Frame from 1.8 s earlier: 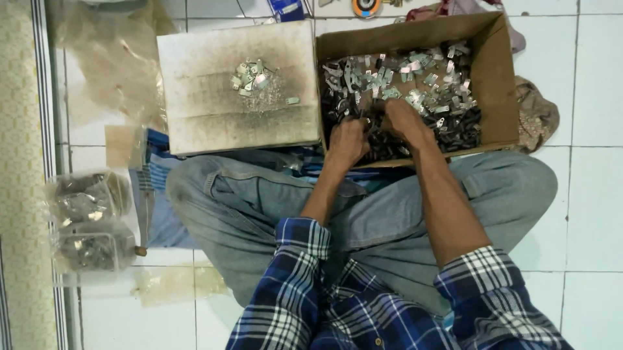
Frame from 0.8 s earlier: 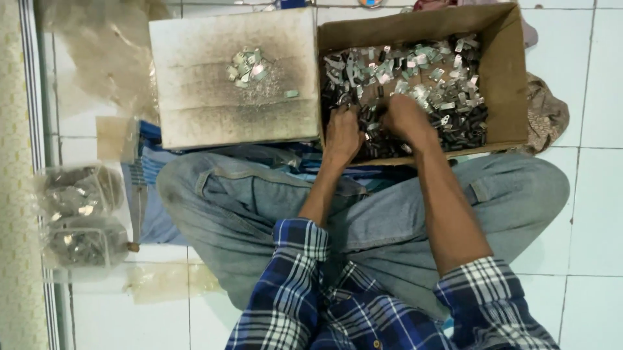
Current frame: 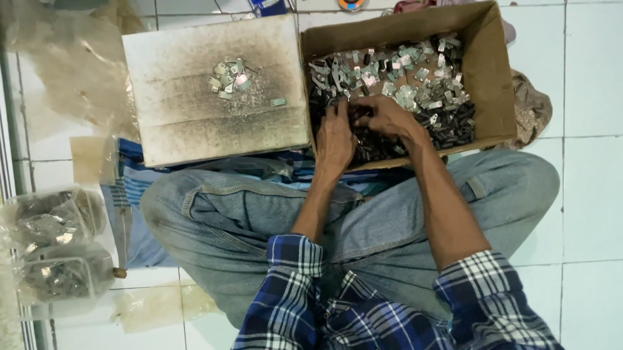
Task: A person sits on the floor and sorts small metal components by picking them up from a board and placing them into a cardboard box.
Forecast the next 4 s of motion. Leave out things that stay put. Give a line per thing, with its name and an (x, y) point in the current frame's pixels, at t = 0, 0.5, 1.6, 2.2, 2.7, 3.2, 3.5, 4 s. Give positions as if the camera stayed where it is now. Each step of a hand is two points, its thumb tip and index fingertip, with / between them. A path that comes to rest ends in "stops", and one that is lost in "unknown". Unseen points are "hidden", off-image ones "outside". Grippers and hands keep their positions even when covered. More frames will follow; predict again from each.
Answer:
left hand: (350, 135)/(344, 101) (348, 139)/(349, 133) (353, 138)/(352, 130) (354, 149)/(351, 131) (355, 149)/(352, 129) (353, 147)/(351, 130) (353, 145)/(352, 129) (356, 144)/(353, 125)
right hand: (366, 123)/(353, 103) (381, 108)/(382, 104) (393, 115)/(385, 108) (397, 108)/(408, 97) (408, 94)/(408, 82) (378, 114)/(389, 87) (382, 103)/(390, 88) (375, 109)/(378, 99)

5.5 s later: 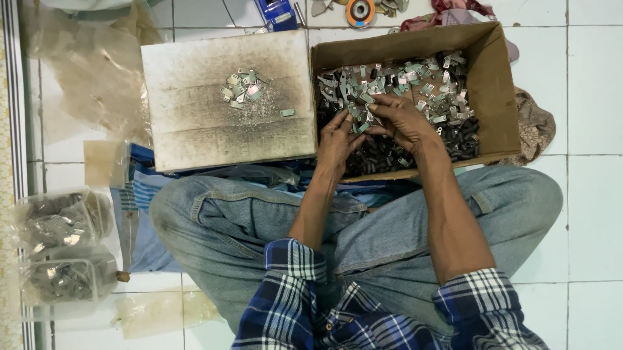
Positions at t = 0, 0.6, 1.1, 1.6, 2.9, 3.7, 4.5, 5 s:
handful of small silver metal plates: (359, 117) (366, 115) (370, 115) (360, 116) (249, 87) (245, 93) stops
left hand: (351, 114)/(350, 107) (351, 115)/(352, 103) (356, 112)/(354, 105) (354, 115)/(357, 106) (241, 98)/(209, 72) (234, 94)/(217, 79) (365, 153)/(370, 132) (364, 146)/(370, 131)
right hand: (370, 109)/(367, 101) (377, 106)/(372, 94) (381, 105)/(379, 93) (371, 107)/(375, 95) (284, 98)/(279, 65) (314, 101)/(311, 82) (388, 116)/(396, 110) (388, 117)/(391, 116)

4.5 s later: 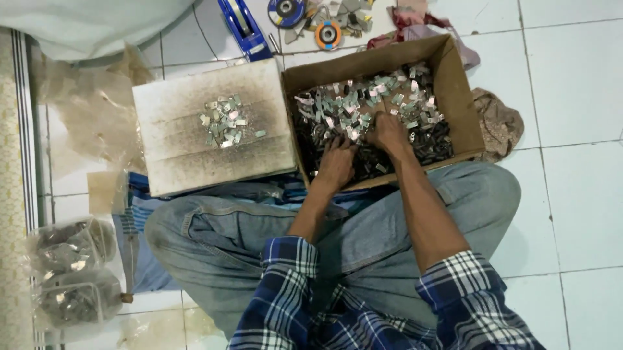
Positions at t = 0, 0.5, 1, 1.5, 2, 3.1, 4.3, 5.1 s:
handful of small silver metal plates: hidden hidden hidden hidden (339, 133) (336, 132) (333, 141) (334, 144)
left hand: (351, 169)/(354, 149) (350, 163)/(354, 148) (350, 163)/(352, 151) (347, 156)/(350, 140) (328, 126)/(334, 124) (328, 121)/(333, 119) (334, 129)/(333, 126) (335, 130)/(331, 129)
right hand: (371, 133)/(378, 127) (370, 134)/(374, 132) (368, 137)/(372, 136) (365, 145)/(360, 139) (351, 128)/(349, 122) (346, 129)/(344, 119) (359, 133)/(363, 109) (363, 104)/(365, 99)

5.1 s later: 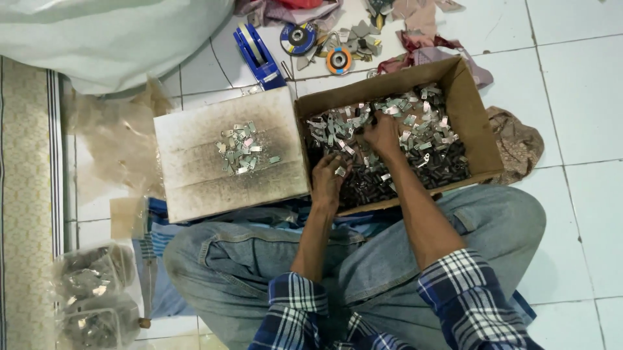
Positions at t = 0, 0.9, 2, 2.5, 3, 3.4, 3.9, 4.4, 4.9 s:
handful of small silver metal plates: (341, 169) (344, 170) (346, 160) (346, 159) (346, 159) (345, 157) (346, 158) (349, 159) (342, 157)
left hand: (341, 155)/(337, 153) (344, 154)/(343, 153) (335, 150)/(339, 148) (331, 142)/(341, 139) (336, 145)/(343, 140) (337, 148)/(340, 141) (344, 149)/(344, 140) (344, 150)/(342, 143) (322, 142)/(334, 139)
right hand: (370, 125)/(372, 120) (354, 129)/(364, 117) (364, 134)/(368, 126) (351, 171)/(345, 137) (355, 153)/(354, 137) (353, 156)/(349, 143) (352, 155)/(349, 146) (359, 149)/(359, 141) (355, 139)/(355, 136)

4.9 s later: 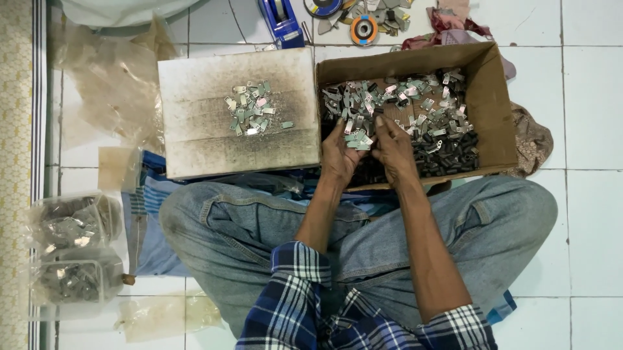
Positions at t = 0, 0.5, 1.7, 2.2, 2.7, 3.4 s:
handful of small silver metal plates: (359, 138) (345, 129) (268, 102) stops
left hand: (342, 119)/(353, 118) (337, 135)/(343, 132) (265, 116)/(221, 104) (270, 121)/(227, 114) (277, 134)/(252, 117) (282, 133)/(270, 116)
right hand: (378, 120)/(376, 118) (339, 132)/(344, 115) (298, 113)/(301, 97) (296, 112)/(294, 94) (306, 109)/(301, 93) (303, 112)/(296, 91)

